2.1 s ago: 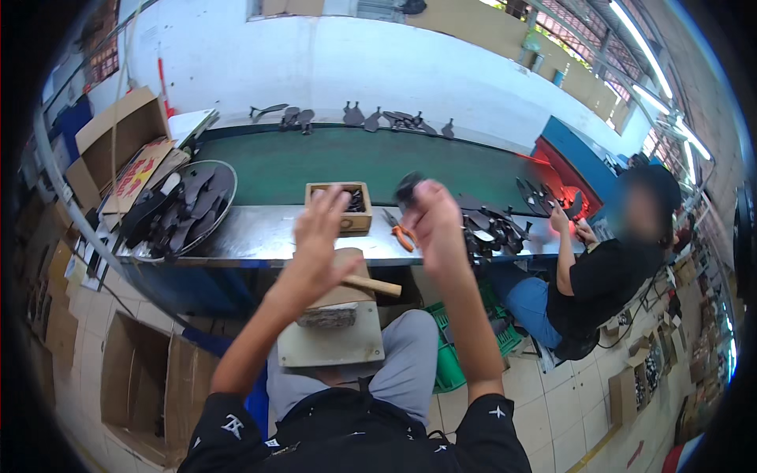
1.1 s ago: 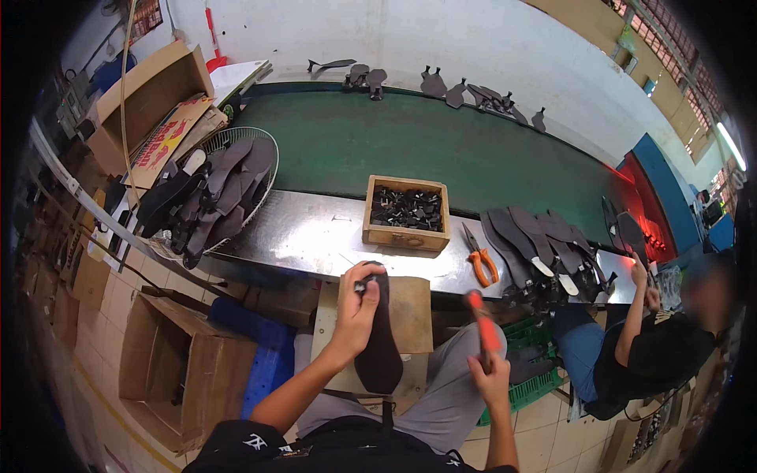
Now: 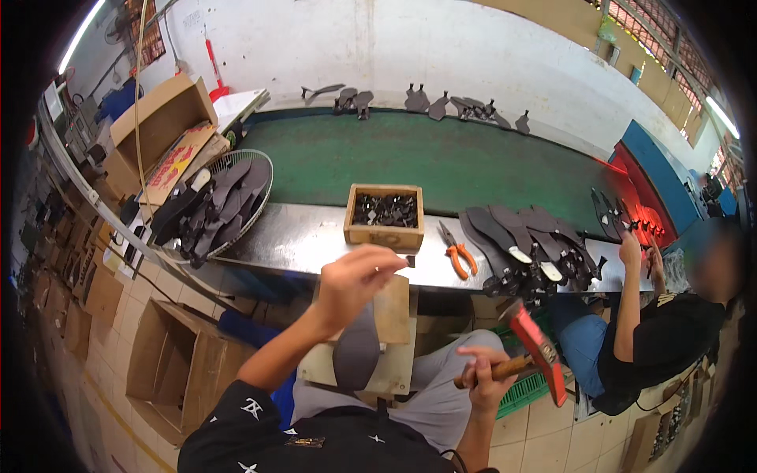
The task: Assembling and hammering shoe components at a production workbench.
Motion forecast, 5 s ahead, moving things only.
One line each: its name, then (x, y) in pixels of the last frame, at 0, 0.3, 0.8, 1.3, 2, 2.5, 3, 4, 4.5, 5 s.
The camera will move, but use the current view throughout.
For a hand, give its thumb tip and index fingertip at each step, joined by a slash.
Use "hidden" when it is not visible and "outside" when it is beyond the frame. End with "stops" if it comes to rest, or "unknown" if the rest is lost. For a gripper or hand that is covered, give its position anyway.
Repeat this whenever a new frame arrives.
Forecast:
red-headed hammer with wooden handle: (520, 363) (500, 346) (431, 282) (398, 270) (409, 288) (396, 301) (404, 296) (374, 318) stops
dark high-heel shoe sole: (357, 339) (357, 339) (360, 331) (371, 347) (371, 348) (370, 349) (369, 351) (338, 422) (334, 447) (331, 438)
small black heel tip: (409, 260) (434, 348) (398, 294) (379, 283) (380, 287) (376, 288) (375, 295) (381, 385) (402, 444) (390, 415)
left hand: (393, 271)/(397, 259) (407, 365)/(418, 351) (373, 278)/(369, 264) (381, 293)/(379, 278) (378, 297)/(379, 285) (377, 299)/(378, 286) (379, 311)/(357, 253) (376, 407)/(376, 413) (378, 460)/(387, 460) (372, 438)/(380, 429)
right hand: (479, 357)/(476, 354) (436, 358)/(438, 335) (401, 303)/(401, 292) (383, 290)/(384, 279) (398, 319)/(402, 300) (396, 332)/(403, 312) (398, 318)/(405, 298) (385, 376)/(368, 364) (398, 455)/(396, 427) (385, 423)/(365, 392)

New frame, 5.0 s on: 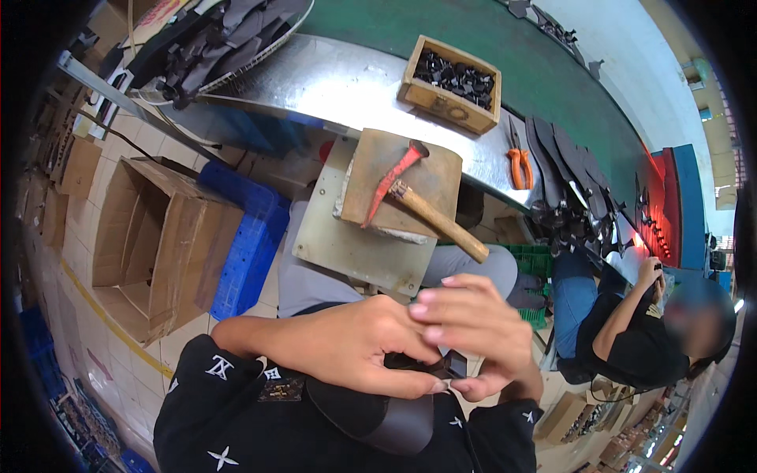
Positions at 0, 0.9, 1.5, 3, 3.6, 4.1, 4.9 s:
red-headed hammer with wooden handle: (416, 203) (416, 203) (416, 203) (428, 253) (481, 397) (520, 416) (547, 358)
dark high-heel shoe sole: (390, 408) (434, 339) (259, 1) (254, 9) stops
dark high-heel shoe sole: hidden hidden hidden hidden (599, 186) (685, 309) (463, 297)
left hand: (422, 390)/(430, 375) (411, 352)/(431, 324) (257, 21)/(263, 21) (378, 153)/(387, 152) (585, 210)/(586, 172) (639, 180)/(642, 160) (468, 91)/(467, 89)
right hand: (446, 373)/(432, 330) (508, 304)/(518, 280) (440, 275)/(432, 267) (441, 286)/(471, 264) (464, 363)/(461, 356) (497, 378)/(486, 376) (515, 333)/(513, 325)

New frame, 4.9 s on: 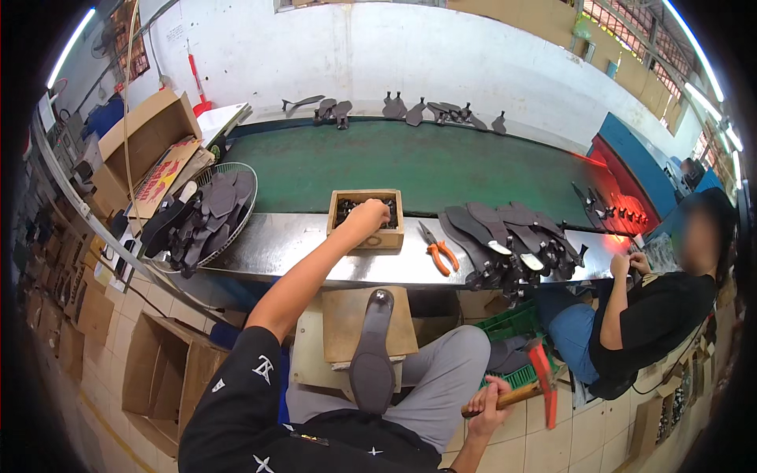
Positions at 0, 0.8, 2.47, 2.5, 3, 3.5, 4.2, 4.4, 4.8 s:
red-headed hammer with wooden handle: (526, 390) (506, 339) (423, 275) (419, 274) (373, 299) (412, 299) (462, 323) (399, 313) (414, 315)
small black heel tip: hidden (421, 306) (392, 296) (390, 296) (385, 300) (380, 304) stops
left hand: (383, 217)/(383, 215) (405, 306)/(411, 294) (384, 308)/(383, 289) (383, 308)/(381, 292) (378, 314)/(376, 297) (379, 315)/(381, 303) (379, 327)/(366, 274) (380, 326)/(362, 271) (375, 316)/(375, 302)
right hand: (494, 385)/(489, 380) (453, 345)/(457, 325) (401, 304)/(403, 297) (398, 301)/(399, 294) (389, 313)/(386, 299) (412, 333)/(415, 312) (425, 355)/(433, 324) (402, 347)/(410, 321) (410, 346)/(415, 324)

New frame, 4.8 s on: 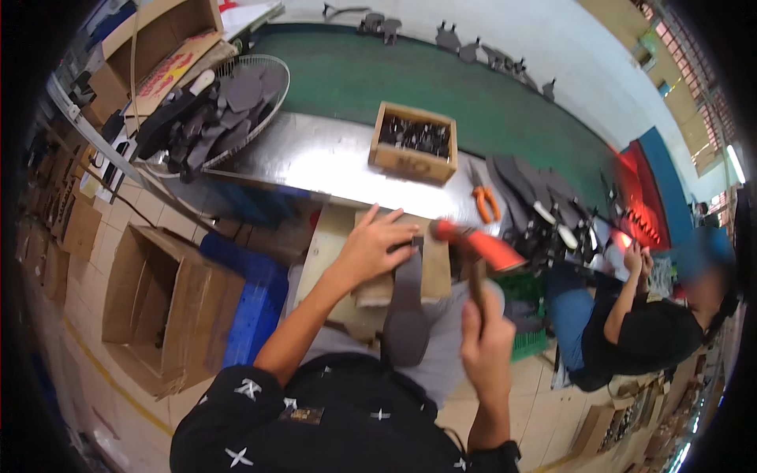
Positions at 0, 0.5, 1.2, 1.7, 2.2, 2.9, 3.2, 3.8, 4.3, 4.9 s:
red-headed hammer with wooden handle: (475, 267) (401, 268) (405, 273) (405, 273) (405, 273) (405, 273) (405, 273) (496, 354) (499, 361) (539, 321)
dark high-heel shoe sole: (406, 304) (388, 389) (389, 439) (432, 343) (260, 89) stops
dark high-heel shoe sole: hidden hidden hidden hidden hidden (620, 157) (432, 301) (422, 307) (434, 315) (434, 315)
small black heel tip: (416, 241) (414, 326) (440, 400) hidden hidden hidden hidden hidden hidden hidden
left hand: (412, 254)/(414, 237) (413, 350)/(390, 357) (412, 420)/(407, 417) (409, 364)/(428, 340) (242, 66)/(227, 56) (402, 371)/(447, 284) (422, 305)/(437, 246) (408, 219)/(395, 184) (429, 123)/(429, 119) (480, 272)/(480, 262)
right hand: (464, 301)/(471, 277) (434, 297)/(428, 272) (437, 420)/(423, 379) (490, 286)/(486, 259) (542, 263)/(545, 255) (591, 180)/(594, 163) (438, 279)/(463, 249) (470, 356)/(472, 350) (476, 356)/(476, 354) (498, 316)/(504, 295)

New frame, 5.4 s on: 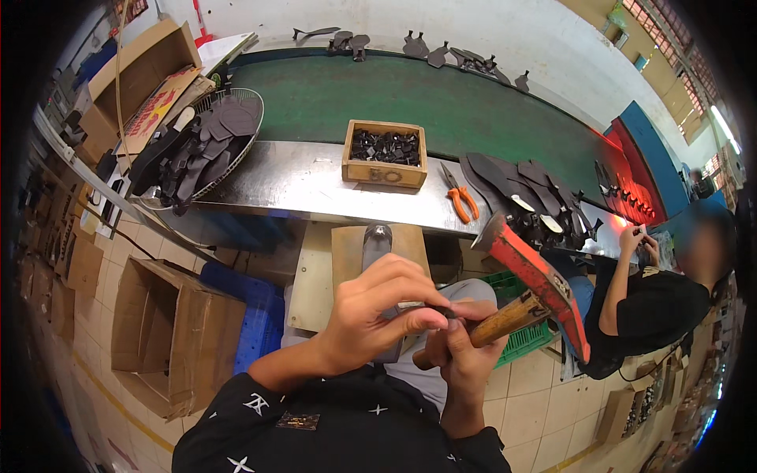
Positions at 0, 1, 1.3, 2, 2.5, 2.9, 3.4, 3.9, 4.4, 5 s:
red-headed hammer with wooden handle: (518, 311) (414, 221) (374, 235) (419, 247) (426, 241) (419, 246) (465, 244) (385, 265) (390, 271) (390, 271)
dark high-heel shoe sole: (376, 254) (385, 301) (386, 304) (387, 302) (388, 303) (389, 300) (387, 311) (379, 385) (384, 404) (412, 342)
small black heel tip: (447, 313) (389, 233) (389, 233) (387, 236) (387, 235) (388, 243) (388, 252) (397, 323) (412, 351) hidden
left hand: (445, 330)/(445, 297) (390, 246)/(385, 231) (388, 250)/(384, 229) (387, 245)/(389, 232) (388, 249)/(385, 224) (388, 263)/(352, 196) (386, 263)/(388, 249) (391, 353)/(390, 349) (405, 380)/(401, 378) (407, 349)/(419, 326)
right hand: (447, 328)/(453, 310) (397, 239)/(399, 229) (403, 248)/(393, 232) (421, 281)/(429, 250) (434, 286)/(441, 254) (424, 283)/(432, 254) (451, 279)/(458, 251) (409, 297)/(406, 273) (422, 362)/(393, 341) (471, 283)/(466, 263)

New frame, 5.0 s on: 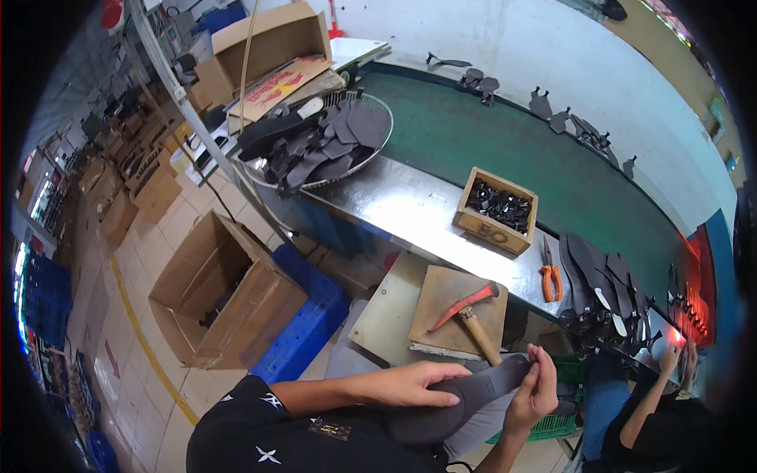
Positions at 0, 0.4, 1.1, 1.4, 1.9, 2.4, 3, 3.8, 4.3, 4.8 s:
red-headed hammer with wooden handle: (472, 323) (472, 323) (472, 323) (472, 323) (499, 363) (525, 423) (528, 426) outside (513, 425) (540, 404)
dark high-heel shoe sole: (461, 396) (402, 190) (362, 123) stops
dark high-heel shoe sole: hidden hidden (609, 281) (496, 257) (413, 375) (420, 387) (451, 317) (438, 337) stops
left hand: (458, 403)/(475, 385) (400, 182)/(398, 158) (442, 228)/(445, 187) (498, 279)/(527, 253) (400, 337)/(397, 312) (387, 378)/(396, 371) (443, 373)/(448, 352) (473, 212)/(470, 208) (493, 204)/(492, 199) (502, 203)/(502, 192)
right hand: (536, 362)/(538, 343) (547, 337)/(558, 316) (611, 263)/(619, 257) (502, 320)/(514, 296) (496, 387)/(507, 382) (514, 408)/(510, 405) (519, 410)/(515, 408) (505, 457)/(505, 453) (493, 405)/(495, 402) (524, 385)/(523, 370)

